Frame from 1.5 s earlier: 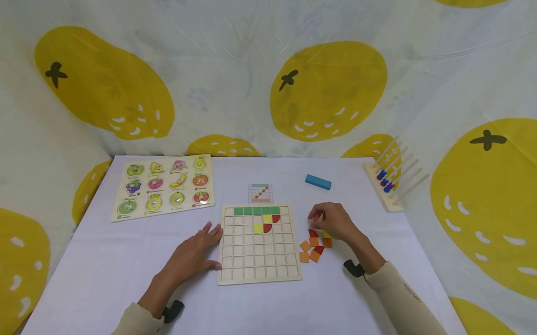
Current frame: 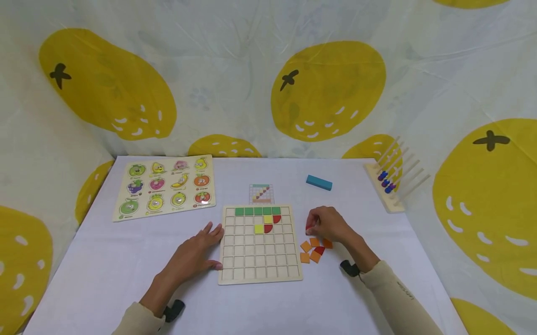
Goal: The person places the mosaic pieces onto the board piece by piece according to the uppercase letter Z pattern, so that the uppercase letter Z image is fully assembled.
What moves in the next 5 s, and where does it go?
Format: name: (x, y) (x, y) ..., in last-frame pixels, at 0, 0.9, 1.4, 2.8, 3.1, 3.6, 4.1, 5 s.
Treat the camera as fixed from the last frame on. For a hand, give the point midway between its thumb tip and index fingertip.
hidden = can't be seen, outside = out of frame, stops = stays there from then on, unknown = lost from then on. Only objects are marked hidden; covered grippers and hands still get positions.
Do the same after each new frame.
red quarter-circle tile: (309, 230) (263, 237) (258, 238) stops
yellow square tile: (327, 223) (327, 223) (327, 223) (326, 224) (325, 224) (307, 222) (272, 224) (249, 239)
right hand: (313, 231) (268, 236) (262, 239) (332, 223) (331, 224) (315, 221) (280, 224) (254, 237)

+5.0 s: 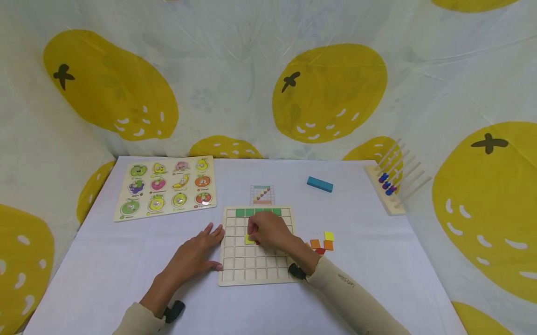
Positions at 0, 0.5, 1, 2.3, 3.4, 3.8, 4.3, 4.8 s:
red quarter-circle tile: (321, 251) (321, 251) (321, 251) (317, 241) (319, 246) (301, 239) (267, 246) (251, 249)
right hand: (254, 238) (260, 237) (300, 230) (323, 244) (325, 247) (307, 242) (273, 247) (256, 250)

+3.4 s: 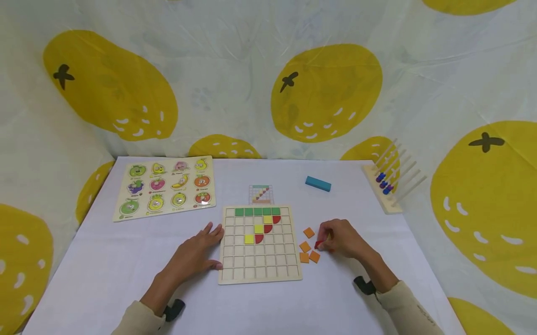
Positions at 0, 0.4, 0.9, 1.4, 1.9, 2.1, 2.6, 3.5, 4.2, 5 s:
red quarter-circle tile: (318, 244) (300, 237) (267, 244) (250, 247) stops
yellow square tile: (328, 234) (328, 234) (328, 234) (328, 234) (328, 234) (328, 234) (327, 234) (326, 235) (304, 233) (249, 242)
right hand: (324, 245) (306, 240) (272, 245) (255, 248) (253, 251) (260, 247) (302, 235) (331, 237) (309, 232) (253, 241)

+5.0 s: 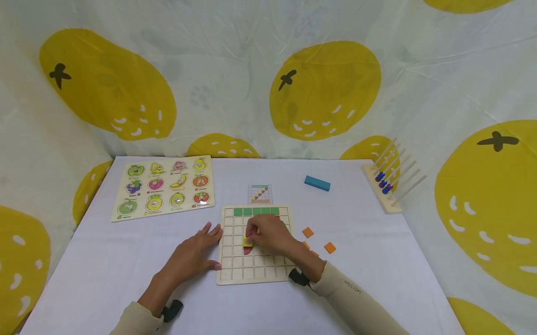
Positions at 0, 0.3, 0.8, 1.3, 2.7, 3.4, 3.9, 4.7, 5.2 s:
yellow square tile: (248, 242) (238, 246) stops
orange square tile: (307, 233) (307, 233) (307, 233) (307, 233) (299, 231) (259, 247) (240, 255) (237, 261) (237, 261)
right hand: (252, 241) (242, 245) (243, 249) (272, 238) (306, 232) (265, 247) (245, 255) (250, 255) (290, 244)

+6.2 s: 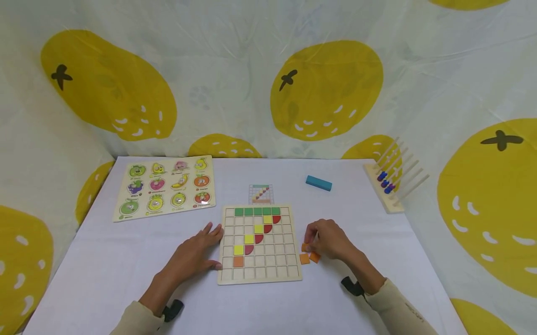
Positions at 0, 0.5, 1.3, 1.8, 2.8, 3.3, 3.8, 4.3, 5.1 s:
orange square tile: (305, 247) (280, 249) (250, 257) (250, 262) stops
orange square tile: (305, 259) (305, 259) (305, 259) (305, 259) (304, 259) (306, 255) (283, 252) (261, 257) (260, 261)
right hand: (312, 248) (287, 250) (253, 257) (254, 260) (310, 261) (313, 256) (289, 252) (264, 257) (281, 256)

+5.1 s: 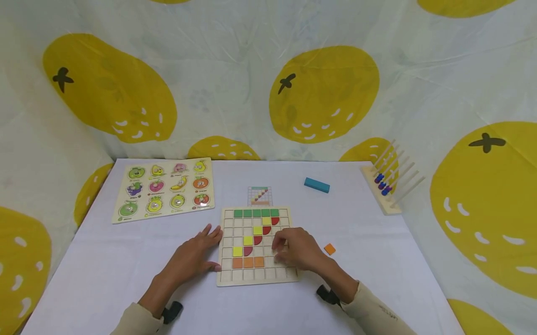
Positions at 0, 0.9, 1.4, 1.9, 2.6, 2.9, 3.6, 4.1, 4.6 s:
orange square tile: hidden (314, 256) (305, 255) (273, 259) (269, 261) stops
orange square tile: (330, 248) (330, 248) (330, 248) (330, 248) (330, 248) (330, 248) (329, 248) (323, 250) (312, 254)
right hand: (279, 257) (320, 260) (311, 257) (279, 260) (274, 261) (290, 251) (334, 250) (330, 254) (319, 257)

